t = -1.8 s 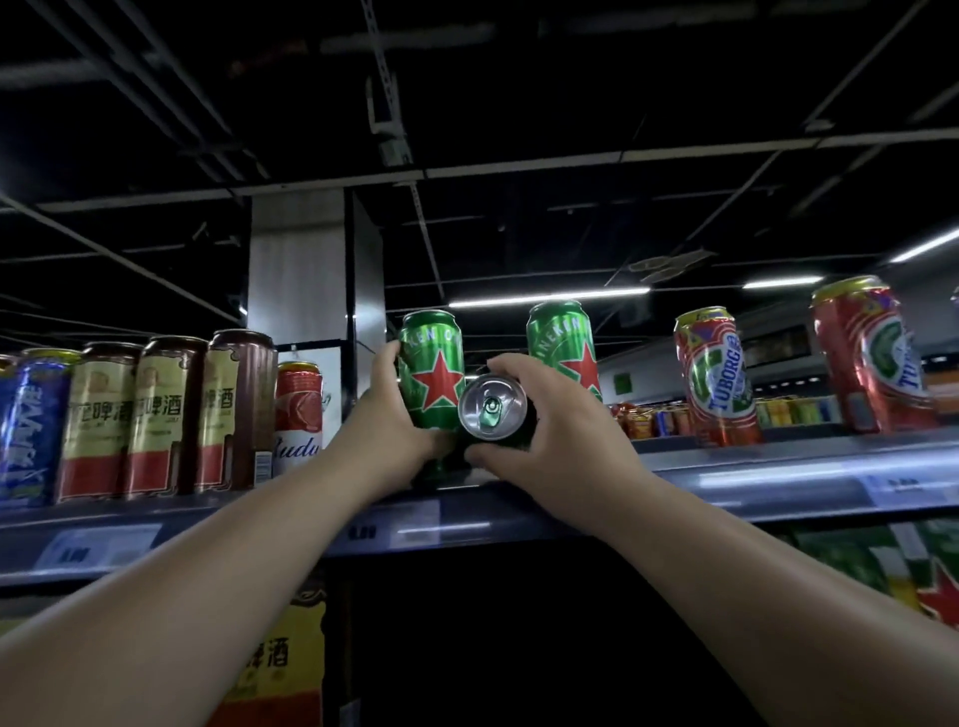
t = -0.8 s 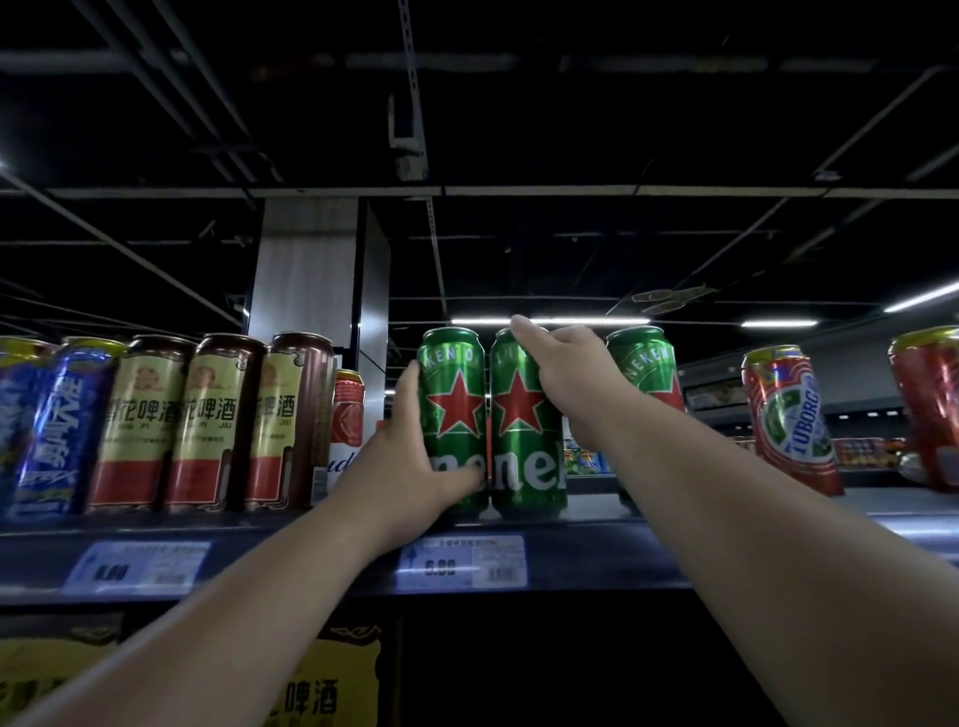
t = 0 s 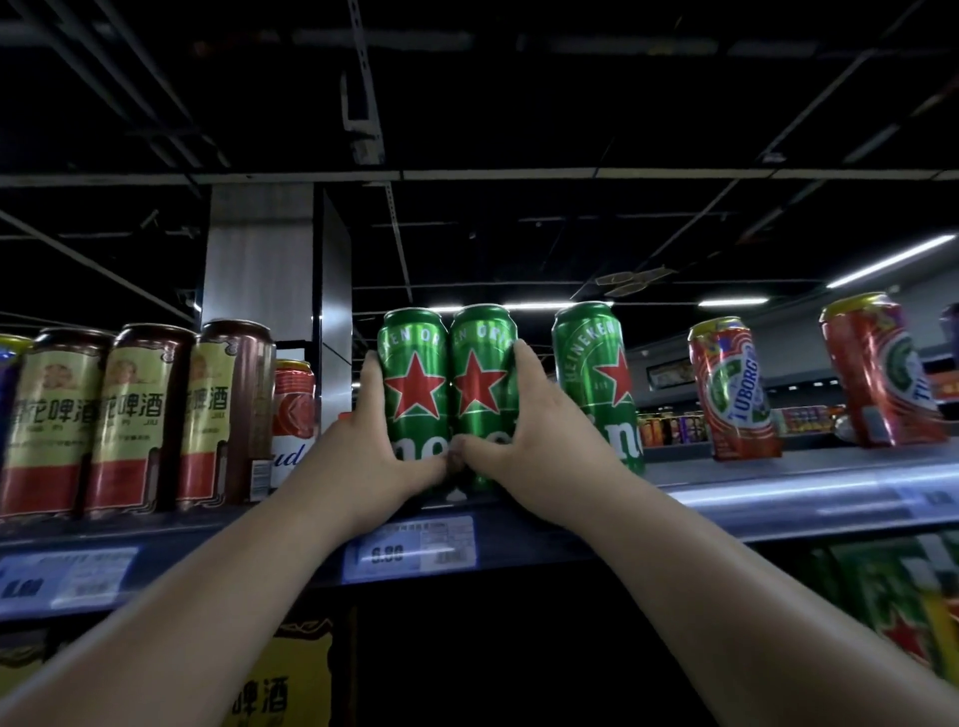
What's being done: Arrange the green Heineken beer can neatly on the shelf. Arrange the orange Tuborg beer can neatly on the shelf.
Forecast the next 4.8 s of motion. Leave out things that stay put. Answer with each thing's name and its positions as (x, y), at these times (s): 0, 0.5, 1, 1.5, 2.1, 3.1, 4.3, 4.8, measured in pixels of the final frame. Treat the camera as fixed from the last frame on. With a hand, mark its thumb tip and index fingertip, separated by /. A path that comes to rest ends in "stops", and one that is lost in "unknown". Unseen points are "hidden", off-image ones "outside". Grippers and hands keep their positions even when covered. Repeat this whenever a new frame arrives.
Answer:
green Heineken can: (596, 387) (587, 388) (561, 391) stops
orange Tuborg can: (733, 388) (733, 388) (733, 388) (733, 388) (735, 373) (697, 386) (676, 372) (652, 381)
orange Tuborg can: (881, 370) (881, 370) (881, 370) (881, 370) (883, 369) (856, 370) (770, 371) (746, 363)
orange Tuborg can: (948, 344) (948, 344) (948, 344) (948, 344) (948, 344) (948, 344) (948, 344) (919, 373)
left hand: (468, 462)/(392, 344) (471, 458)/(406, 349) (469, 461)/(402, 352) (589, 466)/(559, 348) (862, 414)/(808, 343) (805, 416)/(720, 368) (781, 411)/(729, 312) (817, 415)/(798, 333)
right hand: (450, 442)/(502, 336) (570, 417)/(617, 320) (532, 443)/(596, 329) (608, 439)/(655, 332) (916, 405)/(938, 319) (871, 413)/(928, 295) (791, 427)/(834, 308) (858, 361)/(928, 269)

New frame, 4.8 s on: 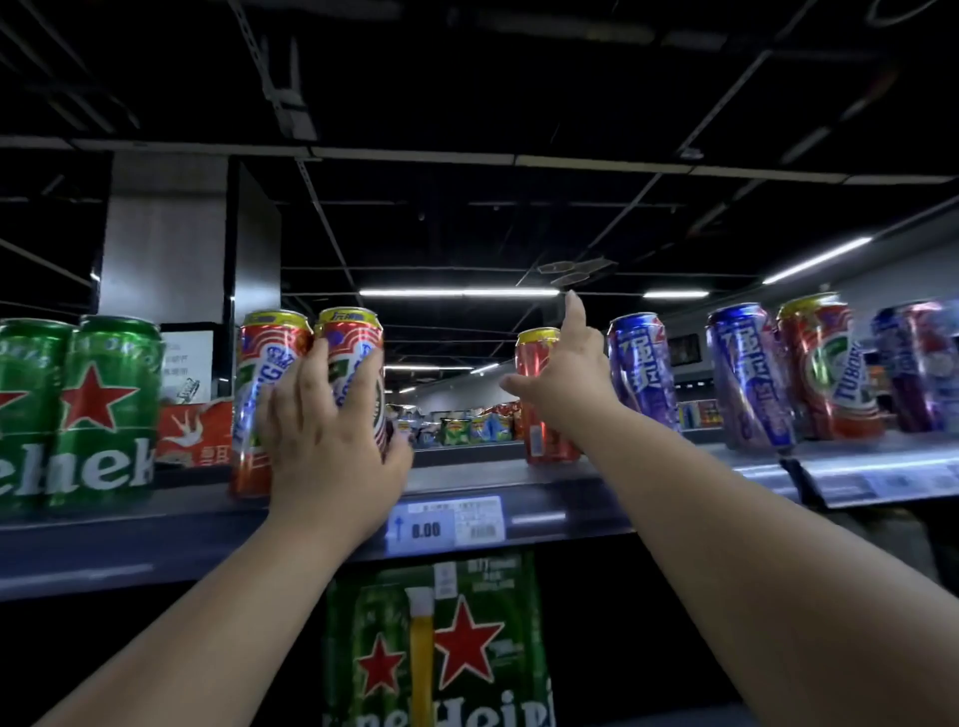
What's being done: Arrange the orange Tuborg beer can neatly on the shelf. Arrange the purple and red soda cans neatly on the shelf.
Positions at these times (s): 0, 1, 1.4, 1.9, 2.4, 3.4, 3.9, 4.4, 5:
orange Tuborg can: (270, 397) (267, 386) (258, 389) (253, 389) (254, 393) (237, 393) stops
orange Tuborg can: (352, 382) (348, 387) (319, 398) stops
orange Tuborg can: (542, 394) (473, 393) (398, 392) (372, 394) (378, 393) (389, 391) stops
purple grape soda can: (641, 372) (641, 372) (641, 372) (641, 372) (641, 372) (641, 372) (640, 382) (621, 382) (648, 378)
blue and pink peach soda can: (749, 376) (749, 376) (749, 376) (749, 376) (749, 376) (749, 376) (743, 370) (719, 367) (706, 374)
left hand: (398, 439)/(370, 356) (371, 442)/(329, 358) (330, 425)/(234, 325) (263, 426)/(198, 338) (279, 430)/(198, 341) (594, 448)/(572, 369) (694, 411)/(632, 344) (678, 419)/(605, 365) (736, 417)/(636, 374)
right hand: (502, 380)/(571, 289) (448, 414)/(503, 312) (364, 432)/(443, 323) (339, 442)/(417, 329) (345, 446)/(417, 329) (654, 434)/(690, 351) (745, 416)/(775, 331) (710, 409)/(747, 322) (711, 412)/(731, 348)

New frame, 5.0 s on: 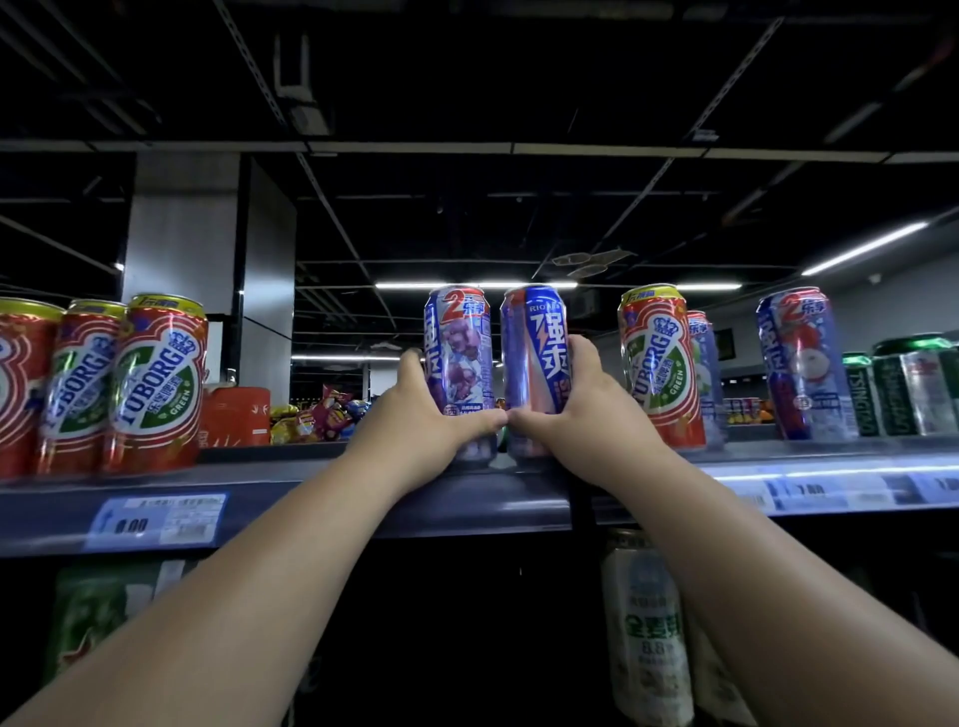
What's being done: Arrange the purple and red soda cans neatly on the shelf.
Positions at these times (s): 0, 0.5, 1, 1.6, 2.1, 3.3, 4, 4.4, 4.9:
orange Tuborg can: (661, 367) (650, 355) (656, 359) (355, 316) (235, 370) stops
left hand: (512, 417)/(442, 367) (555, 421)/(478, 313) (597, 416)/(576, 350) (275, 431)/(251, 356) (89, 418)/(66, 360) (193, 480)/(196, 399) (492, 408)/(433, 328) (512, 424)/(449, 385) (513, 437)/(431, 343)
right hand: (504, 411)/(559, 340) (614, 378)/(651, 317) (631, 387)/(695, 304) (289, 374)/(374, 252) (176, 401)/(238, 309) (287, 424)/(332, 356) (525, 404)/(567, 323) (510, 407)/(581, 327) (516, 400)/(569, 334)

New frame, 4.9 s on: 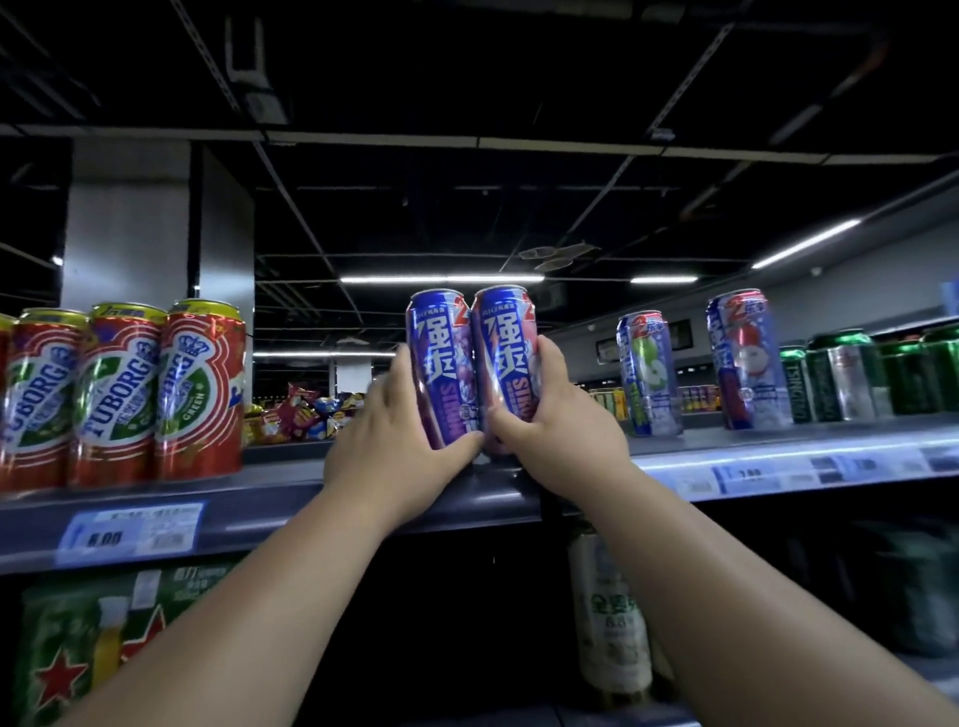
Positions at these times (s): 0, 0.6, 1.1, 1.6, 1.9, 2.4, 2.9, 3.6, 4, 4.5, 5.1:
purple grape soda can: (444, 370) (468, 373) (468, 373) (448, 360) (441, 360) (432, 373) stops
blue and red lychee soda can: (748, 360) (752, 357) (687, 359) (576, 367) (569, 366) (576, 354) (573, 353) (571, 357) (569, 356) (567, 356) (563, 364)
blue and green apple soda can: (649, 373) (649, 373) (649, 373) (649, 373) (649, 373) (649, 373) (653, 373) (641, 364) (634, 364) stops
left hand: (486, 436)/(405, 346) (639, 422)/(603, 350) (604, 435)/(570, 361) (513, 414)/(466, 330) (527, 424)/(490, 351) (616, 404)/(586, 325) (610, 409)/(577, 336) (608, 410)/(579, 334) (605, 415)/(577, 336) (611, 413)/(590, 343) (806, 435)/(764, 376)
right hand: (489, 400)/(537, 335) (741, 384)/(802, 315) (687, 394)/(695, 370) (567, 403)/(587, 373) (557, 408)/(582, 371) (619, 349)/(679, 286) (626, 385)/(658, 313) (637, 390)/(620, 336) (606, 399)/(629, 342) (607, 408)/(670, 305) (799, 412)/(823, 334)

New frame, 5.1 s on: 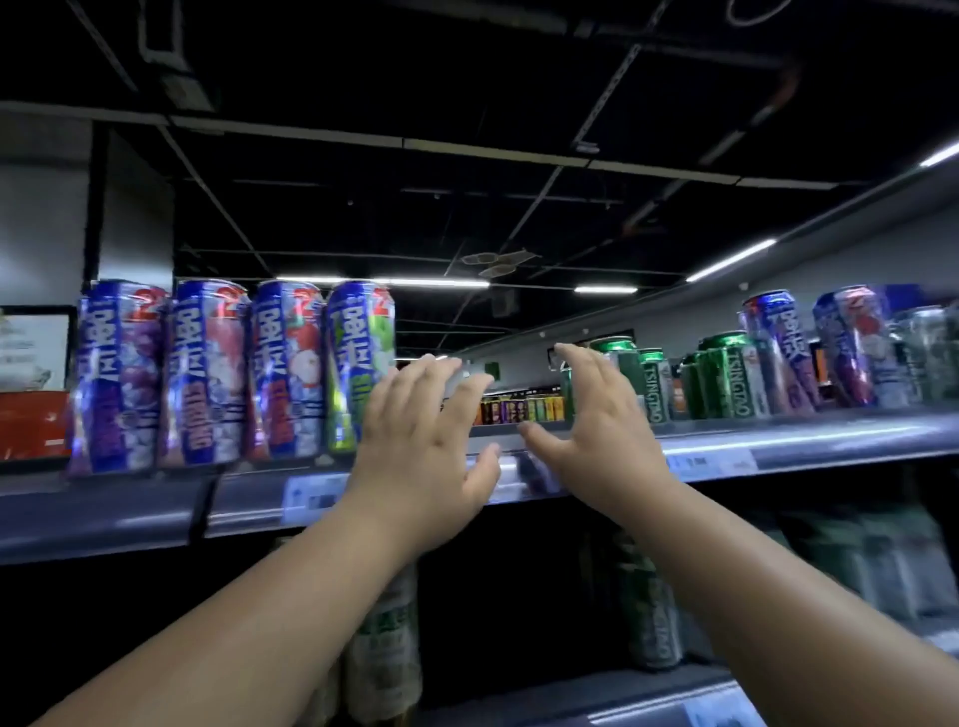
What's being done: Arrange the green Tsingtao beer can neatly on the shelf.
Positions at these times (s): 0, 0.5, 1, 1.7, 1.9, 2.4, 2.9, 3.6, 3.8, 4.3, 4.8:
blue and pink peach soda can: (781, 352) (781, 352) (781, 352) (767, 346) (792, 343) (820, 348) (794, 340) (804, 291) (748, 313) (493, 325) (467, 354)
blue and red lychee soda can: (860, 348) (860, 348) (860, 348) (860, 348) (860, 348) (860, 338) (822, 349) (839, 300) (790, 310) (562, 331) (521, 363)
green Tsingtao can: (614, 370) (612, 381) (648, 381) stops
left hand: (492, 447)/(476, 385) (605, 402)/(560, 348) (627, 397)/(601, 348) (814, 398)/(783, 337) (820, 400)/(788, 336) (820, 415)/(801, 344) (832, 378)/(797, 310) (819, 353)/(802, 261) (763, 370)/(738, 269) (522, 376)/(475, 281) (502, 397)/(451, 304)
right hand: (521, 422)/(556, 342) (593, 398)/(618, 323) (659, 366)/(688, 302) (766, 379)/(810, 322) (794, 372)/(825, 318) (839, 371)/(864, 334) (830, 375)/(874, 322) (856, 330)/(874, 269) (796, 341)/(825, 279) (549, 366)/(584, 299) (509, 380)/(535, 331)

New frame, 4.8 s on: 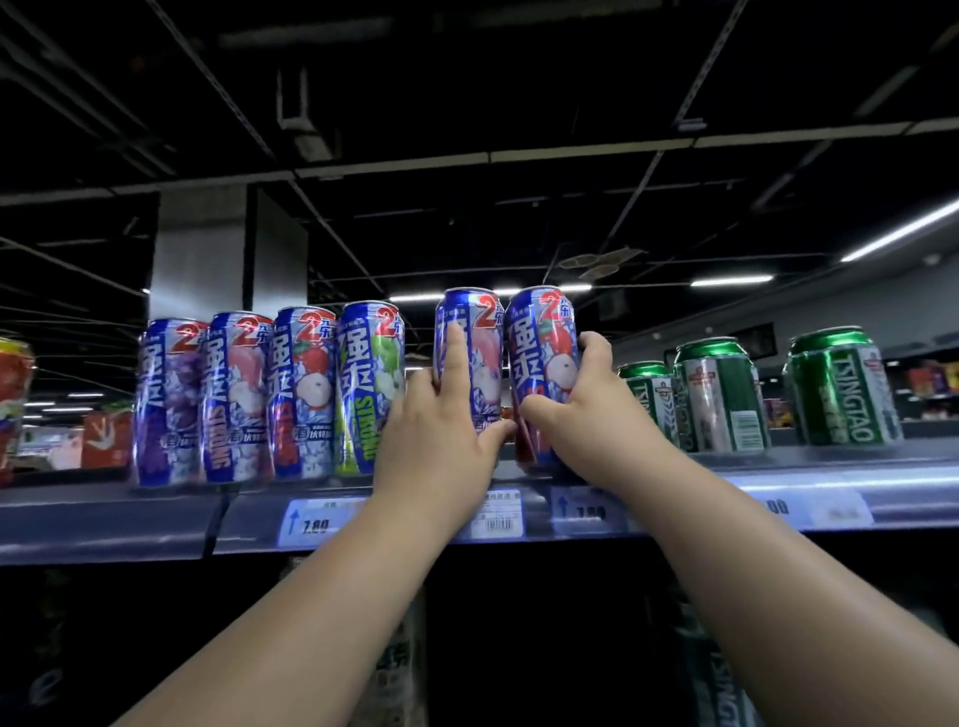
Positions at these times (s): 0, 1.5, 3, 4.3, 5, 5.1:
blue and pink peach soda can: (469, 372) (430, 384) (416, 386) stops
blue and red lychee soda can: (544, 378) (500, 380) (489, 379) stops
green Tsingtao can: (718, 396) (718, 396) (718, 396) (811, 380) stops
green Tsingtao can: (842, 387) (842, 387) (844, 383) (928, 344) (917, 347) (917, 346)
green Tsingtao can: (647, 402) (647, 402) (647, 402) (663, 408) (691, 401) (690, 401)
left hand: (517, 417)/(448, 318) (437, 437)/(410, 349) (745, 418)/(709, 341) (710, 374)/(651, 326) (712, 363)/(692, 347) (716, 363)/(685, 345)
right hand: (524, 398)/(562, 340) (469, 420)/(508, 382) (812, 396)/(860, 313) (798, 399)/(806, 303) (794, 403)/(815, 303) (793, 401)/(821, 299)

